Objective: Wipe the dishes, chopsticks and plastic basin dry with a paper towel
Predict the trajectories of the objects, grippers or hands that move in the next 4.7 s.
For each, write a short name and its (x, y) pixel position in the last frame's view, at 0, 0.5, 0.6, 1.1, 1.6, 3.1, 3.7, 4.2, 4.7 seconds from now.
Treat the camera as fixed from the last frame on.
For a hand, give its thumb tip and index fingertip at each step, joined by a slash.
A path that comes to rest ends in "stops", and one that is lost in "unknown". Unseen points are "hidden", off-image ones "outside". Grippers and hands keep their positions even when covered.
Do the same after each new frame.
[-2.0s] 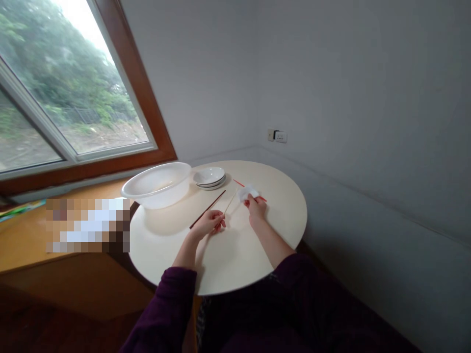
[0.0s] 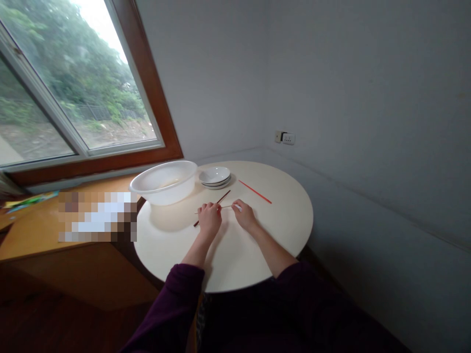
red chopstick: (255, 192) (255, 192) (255, 192) (255, 192) (255, 192) (255, 192) (255, 192) (254, 192) (247, 203)
left hand: (219, 208)/(221, 209) (223, 212)/(225, 213) (221, 212)/(224, 213) (218, 209)/(221, 211) (217, 208)/(220, 209) (214, 208)/(216, 207) (215, 208)/(217, 207) (221, 204)/(224, 204) (237, 206)/(241, 213)
right hand: (233, 205)/(231, 206) (236, 202)/(235, 197) (236, 201)/(235, 197) (235, 201)/(235, 198) (235, 201)/(234, 199) (234, 201)/(233, 202) (232, 206)/(230, 206) (262, 197)/(266, 192) (249, 214)/(250, 218)

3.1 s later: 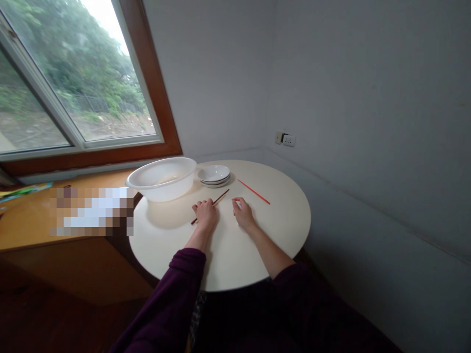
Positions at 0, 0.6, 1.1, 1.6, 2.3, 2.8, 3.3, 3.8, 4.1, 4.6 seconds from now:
red chopstick: (254, 192) (254, 192) (254, 192) (247, 202) (235, 198) (251, 193) (255, 195) (259, 199) (248, 192) (237, 190)
white paper towel: (238, 204) (236, 206) hidden hidden (245, 224) (265, 213) (257, 222) (254, 220) (251, 217) (248, 217)
left hand: (212, 206)/(214, 206) (213, 206)/(215, 205) (220, 203)/(223, 203) (235, 206)/(239, 212) (237, 209)/(239, 204) (243, 208)/(243, 211) (251, 215)/(247, 216) (253, 221)/(248, 217) (247, 212)/(243, 214) (241, 208)/(234, 211)
right hand: (233, 201)/(231, 201) (230, 205)/(229, 205) (261, 198)/(265, 193) (247, 214)/(248, 217) (240, 223)/(241, 224) (261, 213)/(259, 202) (257, 208)/(253, 197) (256, 206)/(255, 193) (252, 209)/(249, 199) (249, 214)/(249, 209)

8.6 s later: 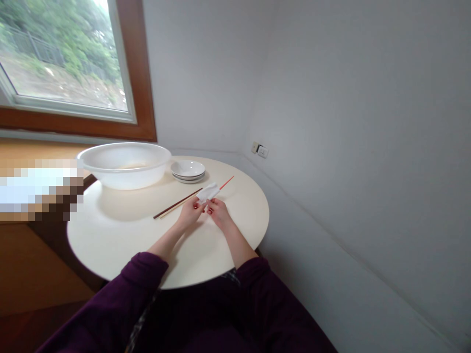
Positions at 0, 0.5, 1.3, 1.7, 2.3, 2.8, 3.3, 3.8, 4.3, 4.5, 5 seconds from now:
red chopstick: (217, 192) (216, 193) (215, 193) (214, 194) (213, 194) (215, 194) (221, 196) (216, 199) (215, 200) (214, 199) (209, 199)
white paper towel: (208, 193) (208, 193) (210, 195) (210, 195) (211, 196) (215, 196) (221, 197) (219, 199) stops
left hand: (208, 203)/(207, 203) (208, 204)/(207, 204) (209, 201)/(205, 209) (213, 204)/(206, 206) (210, 202)/(206, 209) (213, 206)/(208, 208) (210, 204)/(204, 204) (203, 197)/(202, 198) (201, 196)/(200, 199) (200, 194)/(198, 199) (193, 191)/(190, 199)
right hand: (205, 200)/(208, 203) (206, 199)/(209, 204) (207, 198)/(204, 201) (206, 198)/(205, 202) (210, 196)/(207, 201) (211, 195)/(211, 199) (214, 193)/(216, 197) (212, 195)/(215, 196) stops

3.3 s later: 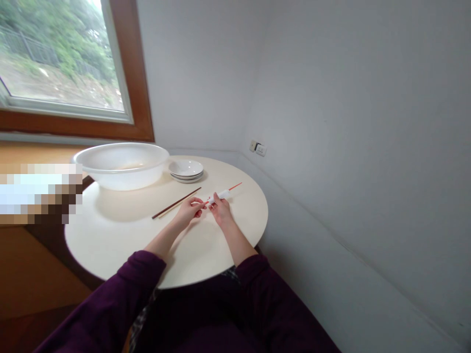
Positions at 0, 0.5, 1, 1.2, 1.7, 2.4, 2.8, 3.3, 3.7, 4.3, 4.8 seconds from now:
red chopstick: (219, 195) (215, 198) (214, 199) (213, 198) (207, 198) (192, 195) (186, 194) (181, 194) (181, 193) (185, 193) (186, 193)
left hand: (208, 203)/(203, 203) (201, 197)/(200, 197) (200, 195)/(198, 198) (198, 194)/(197, 199) (192, 190)/(189, 199) (174, 186)/(173, 194) (167, 185)/(167, 194) (161, 187)/(162, 193) (162, 187)/(162, 193) (167, 185)/(167, 193) (167, 186)/(167, 193)
right hand: (213, 192)/(214, 196) (211, 194)/(213, 195) (210, 195)/(213, 195) (209, 195)/(212, 195) (208, 195)/(212, 195) (209, 195)/(213, 195) (210, 195)/(214, 195) (212, 195)/(216, 195) (216, 194)/(220, 195) stops

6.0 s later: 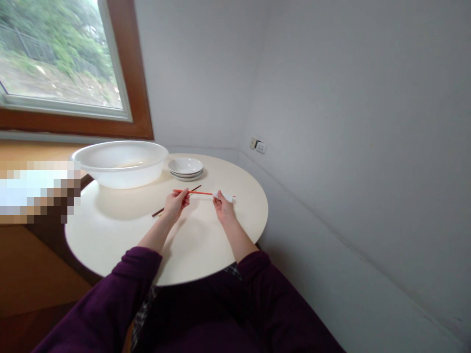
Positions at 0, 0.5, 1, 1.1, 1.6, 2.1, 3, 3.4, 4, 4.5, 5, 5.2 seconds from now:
red chopstick: (204, 193) (206, 192) (212, 193) (215, 194) (224, 195) (224, 193) (199, 194) (189, 187) (178, 183) (193, 178) (193, 172) (194, 171)
white paper towel: (224, 197) (225, 196) (224, 196) (223, 196) (217, 197) (213, 199) (200, 216) (198, 209) (196, 209) (199, 210) stops
left hand: (190, 188)/(188, 194) (176, 185)/(181, 188) (189, 189)/(191, 186) (191, 190)/(194, 187) (201, 197)/(204, 197) (203, 201)/(201, 204) (201, 198)/(202, 198) (194, 189)/(191, 192) (185, 184)/(181, 189) (200, 193)/(201, 192) (197, 192)/(200, 193) (196, 193)/(200, 192)
right hand: (218, 191)/(220, 192) (219, 190)/(221, 192) (217, 190)/(220, 192) (215, 190)/(218, 192) (210, 192)/(213, 194) (207, 195)/(208, 197) (196, 221)/(194, 218) (197, 212)/(193, 215) (196, 214)/(192, 217) (195, 212)/(194, 215) stops

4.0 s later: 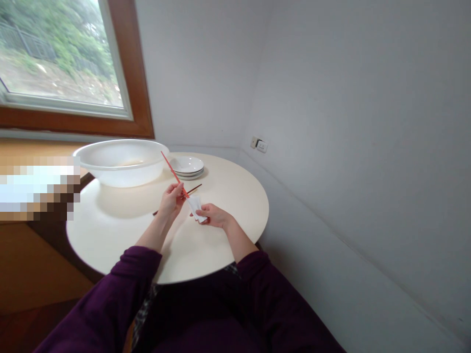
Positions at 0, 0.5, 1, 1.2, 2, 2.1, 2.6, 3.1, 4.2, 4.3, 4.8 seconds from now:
red chopstick: (179, 181) (193, 176) (194, 171) (195, 170) (186, 169) (193, 172) (196, 192) (190, 200) (180, 197) stops
white paper towel: (197, 208) (199, 209) (201, 207) (202, 207) (198, 207) (203, 202) (216, 193) stops
left hand: (186, 183)/(181, 188) (201, 192)/(201, 191) (198, 191)/(201, 192) (197, 191)/(200, 191) (184, 187)/(188, 186) (186, 189)/(189, 189) (188, 200)/(191, 203) (186, 205)/(189, 206) (171, 203)/(174, 200) stops
right hand: (196, 213)/(193, 216) (195, 211)/(195, 213) (195, 211)/(196, 211) (194, 211)/(196, 212) (195, 208)/(198, 210) (200, 202)/(203, 206) (215, 194)/(218, 198) stops

